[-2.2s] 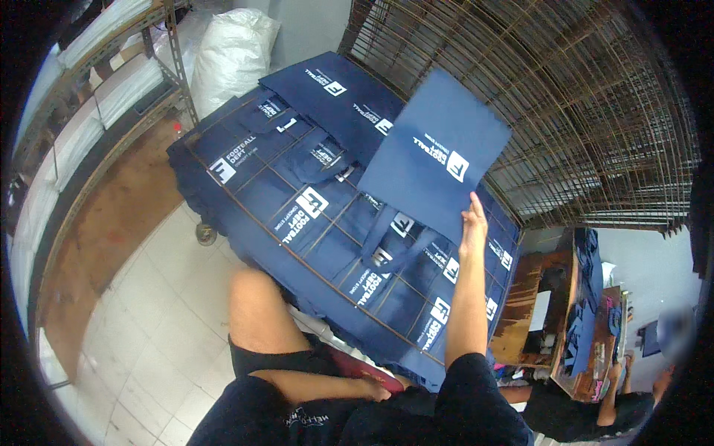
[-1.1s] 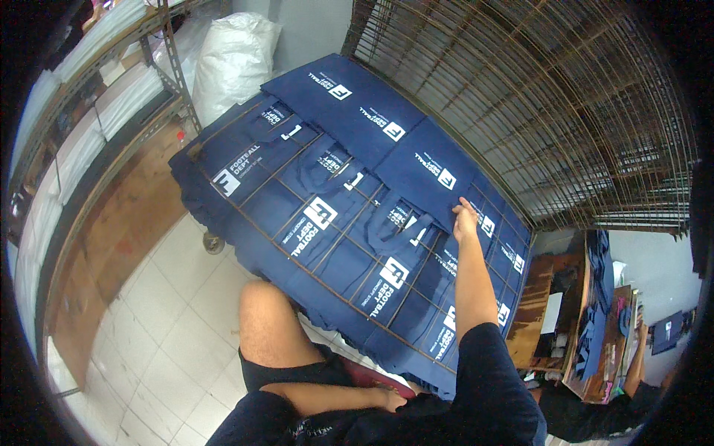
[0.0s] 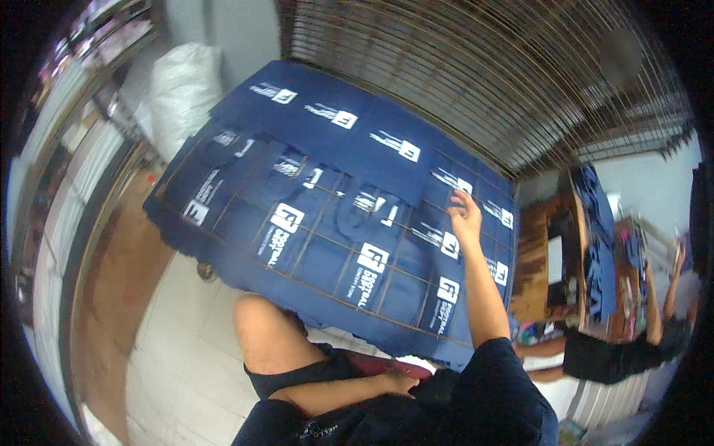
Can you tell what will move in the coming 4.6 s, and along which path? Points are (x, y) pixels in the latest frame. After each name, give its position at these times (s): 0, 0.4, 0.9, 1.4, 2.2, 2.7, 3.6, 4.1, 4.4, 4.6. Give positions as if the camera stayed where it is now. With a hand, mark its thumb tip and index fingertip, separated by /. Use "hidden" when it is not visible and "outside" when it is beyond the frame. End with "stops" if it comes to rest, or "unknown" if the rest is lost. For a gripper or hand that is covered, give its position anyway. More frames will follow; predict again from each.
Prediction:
navy tote bag with white logo: hidden (643, 266) (613, 281) (613, 272) (628, 298) (500, 250) (447, 179) stops
left hand: (412, 401)/(413, 386) (397, 395)/(394, 381) (388, 385)/(383, 375) (389, 383)/(382, 375) (406, 385)/(398, 374) (410, 390)/(403, 378) stops
right hand: (454, 210)/(459, 192) (608, 287)/(608, 284) (595, 289)/(603, 283) (622, 288)/(619, 285) (643, 295)/(644, 249) (574, 274)/(560, 220) (474, 222)/(478, 203) (475, 218)/(477, 201) (475, 217)/(480, 201) (480, 222)/(490, 208)

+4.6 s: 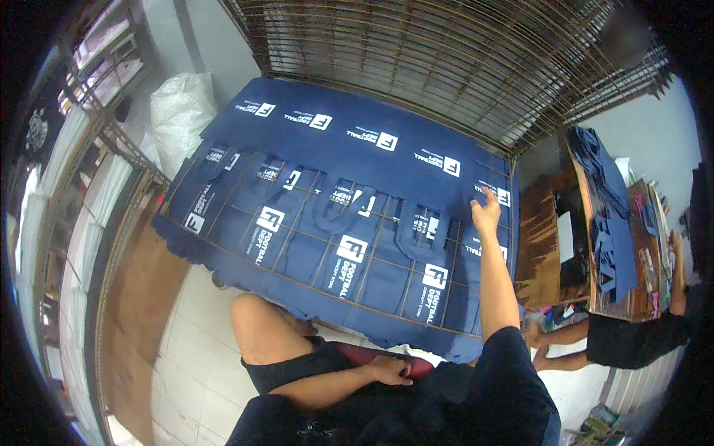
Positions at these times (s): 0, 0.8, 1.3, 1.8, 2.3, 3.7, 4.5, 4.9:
navy tote bag with white logo: hidden hidden hidden (653, 269) (639, 269) (496, 195) (491, 192) (490, 190)
left hand: (411, 385)/(402, 376) (397, 375)/(390, 366) (390, 372)/(384, 363) (390, 371)/(382, 364) (394, 375)/(385, 368) (315, 399)/(307, 383) stops
right hand: (473, 204)/(483, 189) (586, 282)/(598, 277) (650, 285)/(637, 277) (638, 274)/(625, 268) (657, 263)/(658, 258) (518, 232)/(521, 212) (514, 230)/(517, 210) (512, 229)/(516, 210)

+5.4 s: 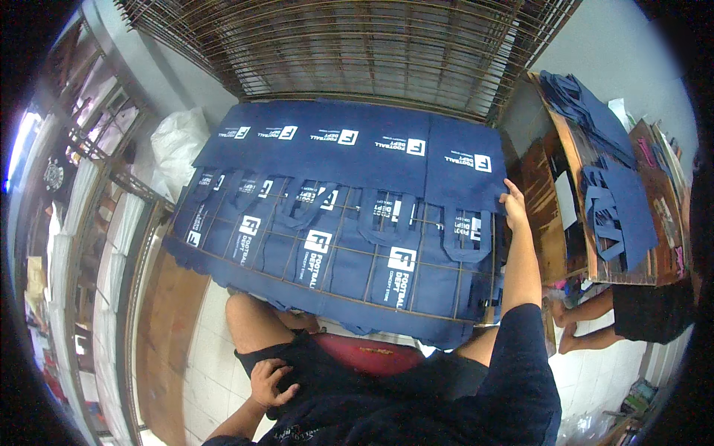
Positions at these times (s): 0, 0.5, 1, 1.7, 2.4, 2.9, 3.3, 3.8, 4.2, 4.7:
navy tote bag with white logo: hidden hidden (662, 184) (651, 215) (329, 208) (148, 143) (198, 195) (206, 186) stops
left hand: (298, 386)/(289, 369) (296, 385)/(288, 369) (291, 380)/(287, 364) (325, 387)/(319, 370) (269, 203)/(263, 159) (131, 171)/(122, 161) (195, 216)/(191, 218) (205, 217)/(200, 220) stops
right hand: (501, 200)/(503, 180) (509, 200)/(516, 180) (668, 263)/(653, 245) (660, 214)/(671, 200) (358, 259)/(386, 204) (442, 314)/(450, 292) (445, 309)/(452, 292) stops

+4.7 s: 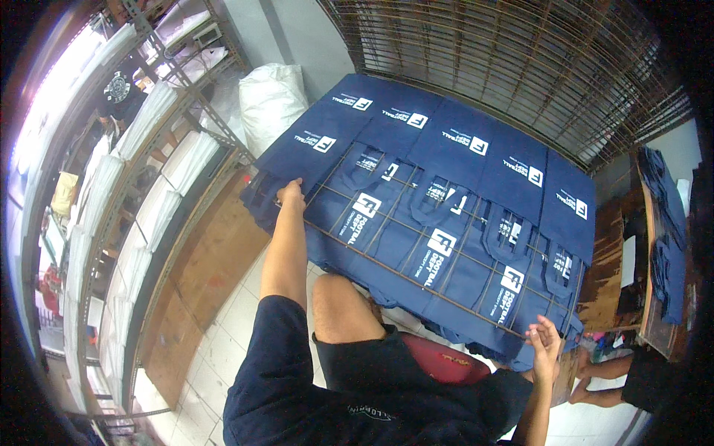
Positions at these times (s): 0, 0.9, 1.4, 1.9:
navy tote bag with white logo: (307, 145) (307, 144) (310, 143) (337, 151)
left hand: (301, 180)/(294, 183) (304, 192)/(298, 190) (301, 188)/(288, 187) (442, 378)/(443, 365)
right hand: (533, 330)/(539, 317) (534, 332)/(539, 319) (533, 338)/(540, 323) (621, 325)/(628, 320)

